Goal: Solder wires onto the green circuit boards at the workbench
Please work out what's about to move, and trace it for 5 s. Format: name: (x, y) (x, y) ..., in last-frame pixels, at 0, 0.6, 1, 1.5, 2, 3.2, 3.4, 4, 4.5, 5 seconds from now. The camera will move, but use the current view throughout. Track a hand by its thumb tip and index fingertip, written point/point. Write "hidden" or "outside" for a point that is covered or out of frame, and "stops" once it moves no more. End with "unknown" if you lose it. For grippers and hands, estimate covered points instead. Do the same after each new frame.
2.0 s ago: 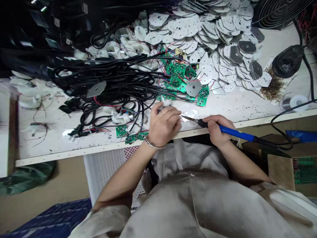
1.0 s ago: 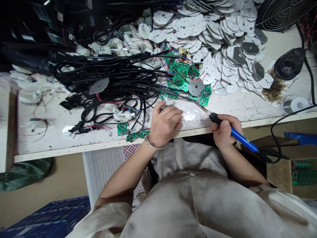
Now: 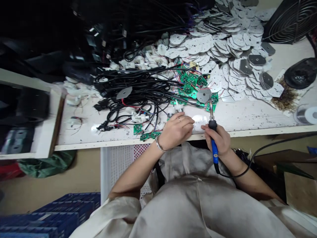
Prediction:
blue soldering iron: (214, 139) (210, 138) (211, 139) (212, 140) (209, 139) (213, 135) (213, 135) (211, 137) (227, 141) (226, 141)
left hand: (191, 128)/(191, 130) (109, 86)/(112, 87) (112, 121)/(116, 120) (74, 113)/(77, 112) (112, 100)/(116, 98) (189, 150)/(195, 146) (192, 149)/(195, 144) (191, 120)/(190, 123) (188, 122)/(188, 125) (186, 123)/(187, 126)
right hand: (205, 132)/(200, 128) (203, 132)/(201, 131) (203, 133)/(201, 132) (205, 132)/(203, 132) (203, 131)/(201, 130) (205, 129)/(204, 125) (205, 128)/(204, 125) (206, 129)/(203, 125) (217, 139)/(214, 128) unknown

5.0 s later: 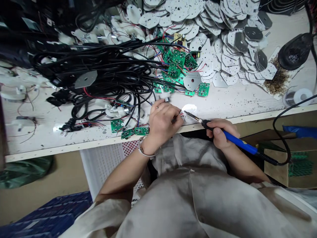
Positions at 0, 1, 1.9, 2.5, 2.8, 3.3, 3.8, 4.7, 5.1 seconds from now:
blue soldering iron: (221, 133) (220, 133) (208, 130) (197, 128) (200, 131) (227, 130) (220, 131) (219, 134) (219, 134)
left hand: (177, 114)/(178, 118) (177, 115)/(177, 118) (182, 118)/(183, 116) (183, 123)/(184, 122) (181, 113)/(181, 115) stops

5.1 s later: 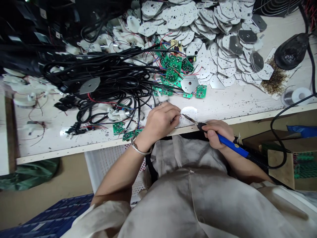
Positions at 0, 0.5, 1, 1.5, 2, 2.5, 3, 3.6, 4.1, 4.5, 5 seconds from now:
blue soldering iron: (216, 135) (234, 127) (240, 101) (225, 114) (223, 103) (252, 103) (216, 121) (200, 121) (212, 118) (214, 115) (213, 115)
white LED disc: (189, 114) (189, 114) (189, 114) (170, 117) stops
white LED disc: hidden (218, 82) (218, 82) (212, 94) (215, 96) (242, 98) (194, 117) (184, 115) (196, 116) (200, 114) (199, 113)
white LED disc: hidden hidden hidden (213, 93) (216, 95) (233, 89) stops
left hand: (178, 115)/(180, 117) (179, 116)/(180, 116) (160, 122)/(164, 118) (165, 123)/(164, 118) (169, 110)/(166, 107) (164, 107)/(155, 93) (164, 104)/(157, 101) (162, 114)/(166, 112) (163, 109)/(161, 113) (164, 109)/(165, 108) (168, 110)/(170, 110)
right hand: (209, 131)/(203, 129) (228, 124)/(228, 116) (230, 97)/(231, 88) (219, 109)/(216, 101) (215, 102)/(217, 92) (242, 98)/(243, 89) (203, 117)/(205, 108) (199, 121)/(189, 114) (205, 121)/(198, 112) (205, 116)/(203, 105) (205, 116)/(203, 104)

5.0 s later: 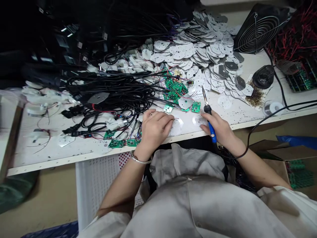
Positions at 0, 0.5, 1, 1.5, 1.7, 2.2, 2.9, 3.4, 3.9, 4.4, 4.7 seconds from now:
blue soldering iron: (210, 122) (207, 121) (200, 125) (201, 129) (220, 134) (210, 139) (205, 139) (203, 140) (240, 132) (272, 115) (270, 111)
white LED disc: (198, 121) (198, 122) (191, 121) (179, 124) stops
left hand: (172, 118)/(173, 118) (172, 118)/(172, 119) (173, 121)/(174, 122) (174, 121)/(175, 123) (173, 123)/(173, 126) (171, 123)/(172, 126) (172, 123)/(174, 125) (171, 123)/(174, 126) (172, 122)/(174, 124) (170, 125)/(176, 122) (167, 124)/(178, 120)
right hand: (203, 124)/(201, 114) (198, 124)/(201, 109) (190, 126)/(197, 110) (191, 131)/(198, 116) (218, 138)/(218, 121) (203, 136)/(200, 132) (198, 135)/(195, 134) (196, 134)/(193, 134) (238, 123)/(232, 122) (278, 104)/(269, 107) (272, 99)/(266, 101)

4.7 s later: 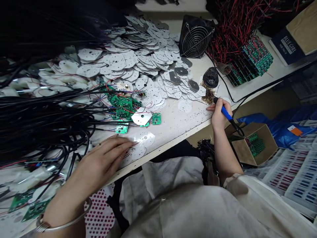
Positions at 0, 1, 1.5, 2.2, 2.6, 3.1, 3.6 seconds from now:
blue soldering iron: (222, 108) (157, 160) (165, 155) (172, 154) (173, 154) (168, 156) (166, 159)
white LED disc: (146, 139) (141, 147) stops
left hand: (124, 152)/(137, 143) (131, 154)/(133, 154) (134, 147)/(135, 148) (134, 148)/(136, 148) (134, 148)/(136, 148) (133, 149)/(137, 148) (136, 152)/(137, 153)
right hand: (220, 99)/(217, 100) (147, 165)/(140, 158) (156, 157)/(152, 150) (165, 151)/(160, 152) (164, 151)/(161, 152) (163, 160)/(158, 151) (159, 158)/(153, 155)

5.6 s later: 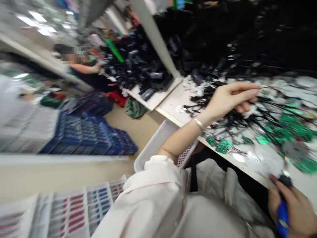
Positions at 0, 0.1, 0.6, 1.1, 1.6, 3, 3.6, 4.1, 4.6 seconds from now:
blue soldering iron: hidden (277, 200) (284, 195) (285, 194) outside (311, 220) (311, 222) (311, 223) (310, 219)
left hand: (254, 91)/(256, 97) (261, 105)/(259, 106) (263, 157)/(259, 156) (256, 156)/(258, 157) (253, 158)/(256, 160) (253, 157)/(255, 160) (253, 158)/(255, 160) stops

